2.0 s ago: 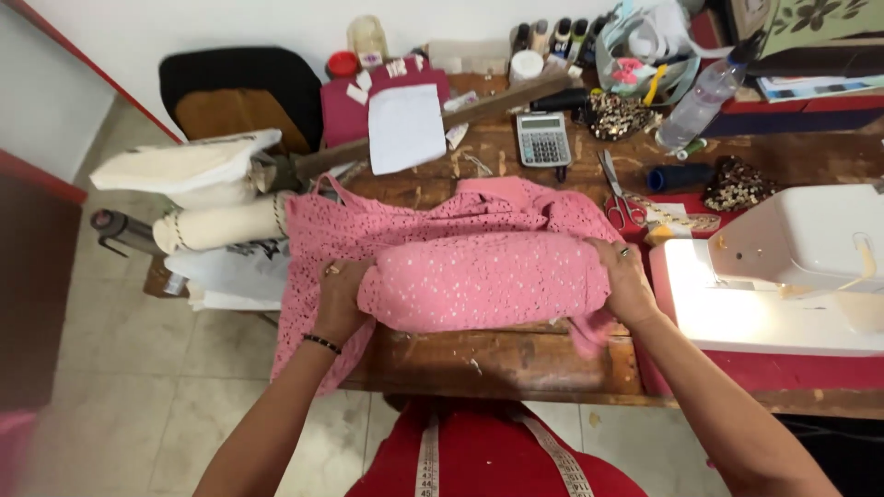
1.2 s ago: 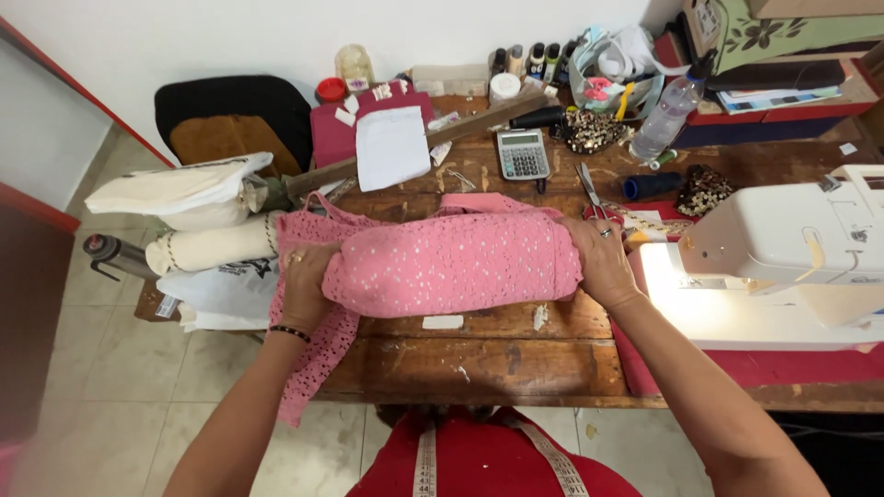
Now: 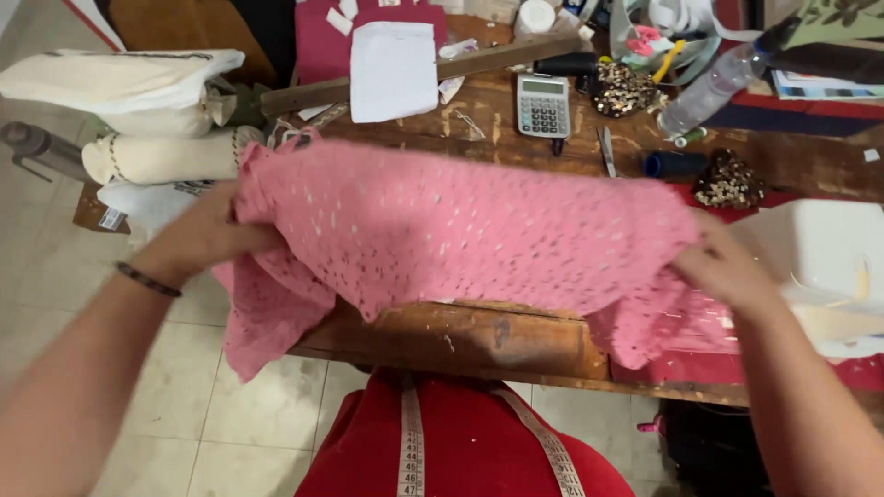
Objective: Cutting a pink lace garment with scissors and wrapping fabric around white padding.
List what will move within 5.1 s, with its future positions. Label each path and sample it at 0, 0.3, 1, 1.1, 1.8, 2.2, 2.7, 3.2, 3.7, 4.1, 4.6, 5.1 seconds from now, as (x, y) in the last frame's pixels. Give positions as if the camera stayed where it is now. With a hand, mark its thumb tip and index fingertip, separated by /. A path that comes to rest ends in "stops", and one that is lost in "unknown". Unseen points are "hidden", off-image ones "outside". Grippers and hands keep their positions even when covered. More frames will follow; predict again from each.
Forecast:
pink lace garment: (456, 242) (472, 216) (423, 262) (424, 266) (409, 265) (420, 273) (421, 202) (435, 176) (421, 259) (406, 284) (422, 320) (442, 264)
white padding roll: (477, 235) (489, 268) (448, 193) (448, 193) (448, 193) (448, 193) (448, 193) (448, 193) (448, 193) (448, 193) (463, 231) (457, 77)
left hand: (279, 243)/(296, 216) (273, 213)/(275, 237) (382, 279)/(350, 224) (355, 283)/(340, 232) (303, 149)/(316, 152) (370, 304)/(378, 294) (392, 195)/(383, 174) (393, 113)/(388, 112) (342, 272)/(360, 262) (355, 329)/(341, 332) (434, 273)/(482, 202) (427, 128)/(450, 49)
right hand: (655, 242)/(638, 255) (726, 322)/(695, 232) (535, 285)/(536, 271) (495, 339)/(499, 283) (511, 341)/(515, 352) (541, 365)/(528, 338) (555, 240)/(561, 208) (554, 175)/(546, 148) (567, 320)/(559, 286) (542, 366)/(518, 331) (569, 188)/(573, 186) (581, 174)/(584, 190)

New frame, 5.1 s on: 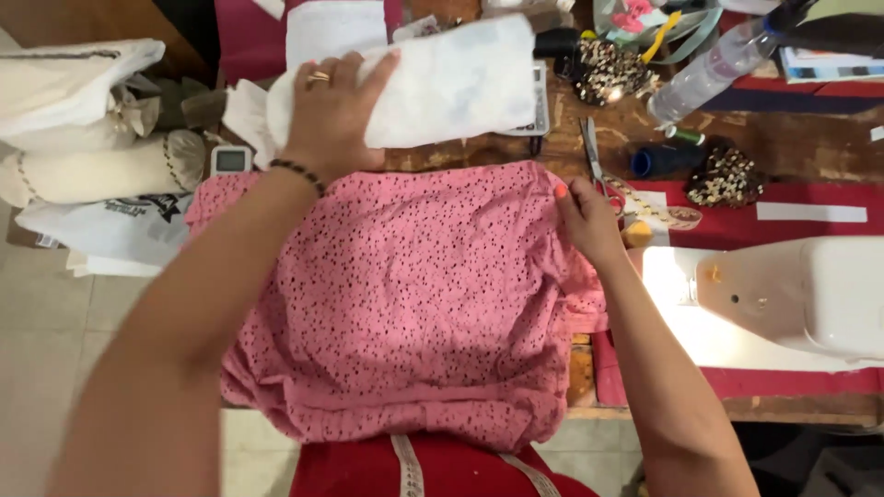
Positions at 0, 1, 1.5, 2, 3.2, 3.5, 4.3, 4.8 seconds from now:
pink lace garment: (407, 297) (420, 191) (370, 55) (320, 288) (361, 290) (367, 281) (374, 279) (396, 269)
white padding roll: (401, 94) hidden hidden (399, 112) stops
red-handled scissors: (597, 166) (597, 166) (597, 166) (597, 166) (601, 172) (597, 170) (601, 165) (707, 323)
left hand: (375, 149)/(392, 54) outside unknown

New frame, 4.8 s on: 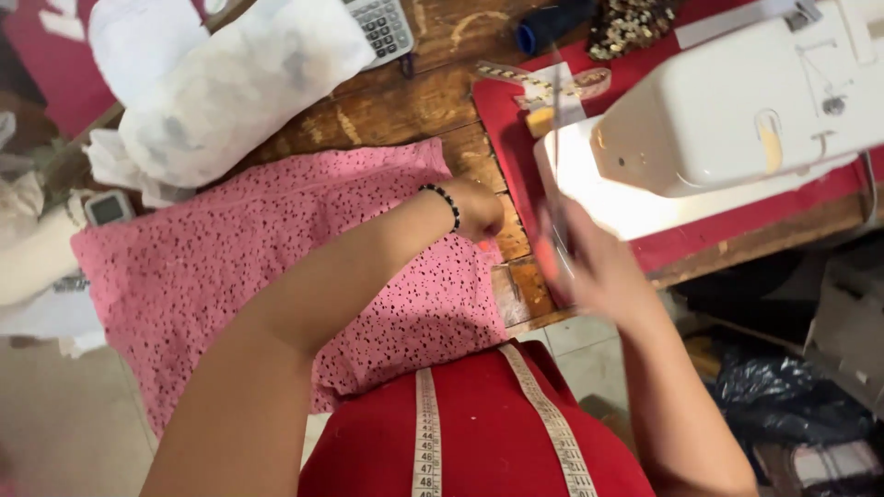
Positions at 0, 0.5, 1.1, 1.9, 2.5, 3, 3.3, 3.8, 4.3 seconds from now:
pink lace garment: (297, 262) (333, 290) (343, 298) (332, 281) (319, 280) stops
red-handled scissors: (557, 221) (520, 318) (470, 278) (472, 278) (447, 267) (459, 267) (456, 263) (442, 249) (433, 233)
left hand: (480, 232)/(476, 239) (494, 239)/(478, 234) (494, 244)/(494, 239) (446, 216)/(433, 197) (449, 183)/(432, 180) (456, 187)/(456, 184) (459, 185)/(457, 179) (460, 187)/(460, 181) (461, 190)/(464, 181)
right hand: (534, 244)/(546, 242) (511, 355)/(528, 342) (485, 321)/(521, 320) (506, 325)/(546, 331) (493, 314)/(535, 319) (496, 312)/(520, 312) (493, 306)/(525, 312) (480, 296)/(515, 293) (471, 280)/(508, 278)

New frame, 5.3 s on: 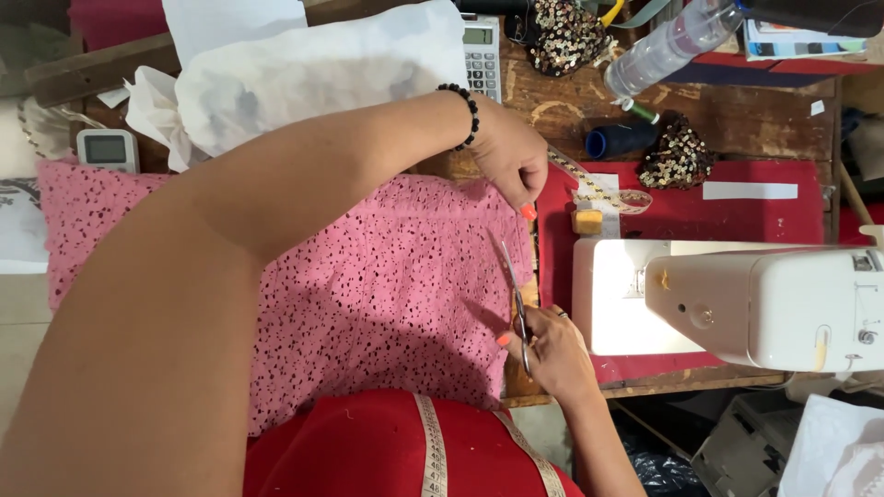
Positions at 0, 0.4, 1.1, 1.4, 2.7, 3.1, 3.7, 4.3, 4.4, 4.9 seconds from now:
pink lace garment: (325, 297) (322, 296) (325, 294) (325, 295) (342, 328) (343, 334) (352, 330) (334, 328) (337, 326) (330, 324)
red-handled scissors: (517, 304) (523, 293) (514, 266) (510, 259) (601, 269) (610, 266) (517, 329) (518, 302) (521, 302) (513, 275)
left hand: (522, 205)/(503, 205) (534, 214)/(519, 204) (533, 224)/(524, 210) (530, 223)/(525, 209) (506, 296)/(503, 258) (507, 195)/(479, 168) (571, 147)/(567, 138) (559, 142)/(559, 129) (561, 141)/(563, 125) (554, 89)/(555, 79)
right hand: (503, 339)/(535, 346) (506, 330)/(526, 333) (486, 300)/(518, 307) (483, 290)/(517, 306) (527, 292)/(523, 297) (536, 283)/(530, 289) (500, 362)/(515, 359) (506, 339)/(543, 336) (512, 337)/(521, 330) (492, 303)/(490, 288)

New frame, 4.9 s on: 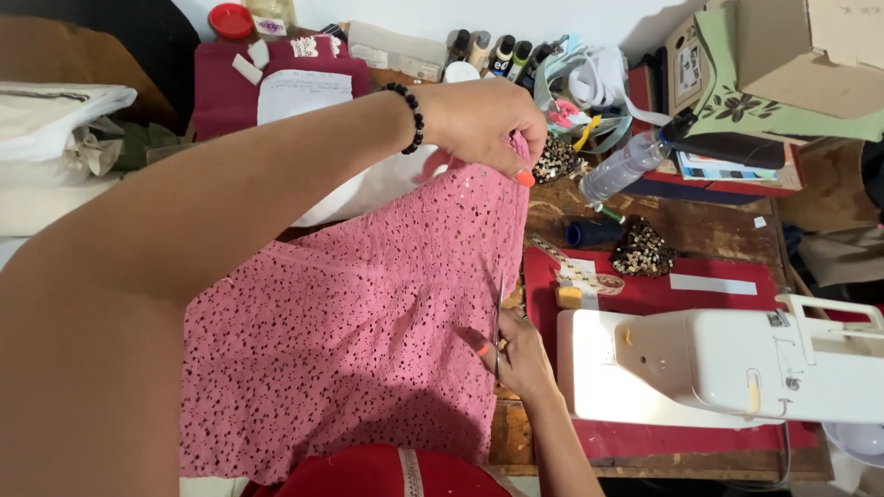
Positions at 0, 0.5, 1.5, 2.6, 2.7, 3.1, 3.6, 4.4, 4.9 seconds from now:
pink lace garment: (345, 338) (344, 336) (343, 334) (350, 333) (351, 331) (337, 329) (319, 330) (299, 336) (294, 346)
red-handled scissors: (499, 324) (502, 315) (497, 310) (506, 292) (504, 281) (514, 278) (513, 261) (519, 254) (521, 255)
left hand: (523, 175)/(523, 169) (524, 168)/(514, 168) (519, 156)/(515, 155) (531, 179)/(525, 182) (534, 181)/(528, 182) (487, 149)/(496, 148) (502, 132)/(517, 142) (480, 204)/(505, 187) (519, 200)/(523, 199)
right hand: (480, 342)/(479, 339) (484, 336)/(495, 338) (477, 335)/(496, 350) (490, 309)/(506, 314) (481, 301)/(506, 306) (493, 308)/(506, 314) (490, 289)/(509, 301) (492, 294)/(508, 300) (490, 283)/(510, 285)

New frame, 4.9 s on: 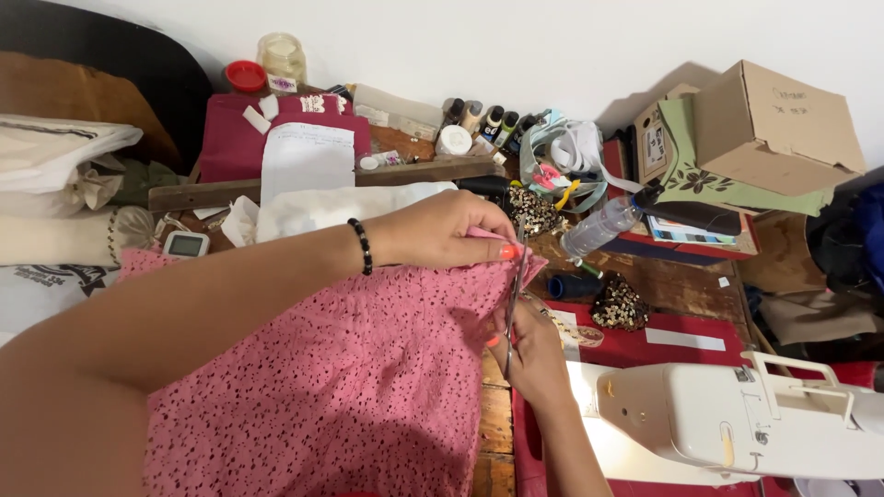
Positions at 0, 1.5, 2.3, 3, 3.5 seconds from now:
pink lace garment: (325, 380) (350, 376) (404, 385) stops
red-handled scissors: (512, 304) (498, 324) (506, 323) (509, 305) (509, 305)
narrow pink fabric strip: hidden hidden (415, 327) (494, 374) outside
left hand: (514, 253)/(516, 252) (488, 291)/(494, 294) (402, 377)/(384, 383) (478, 429)/(542, 297) outside
right hand: (482, 329)/(500, 332) (475, 352)/(491, 358) (483, 352)/(501, 355) (484, 408)/(487, 398) outside

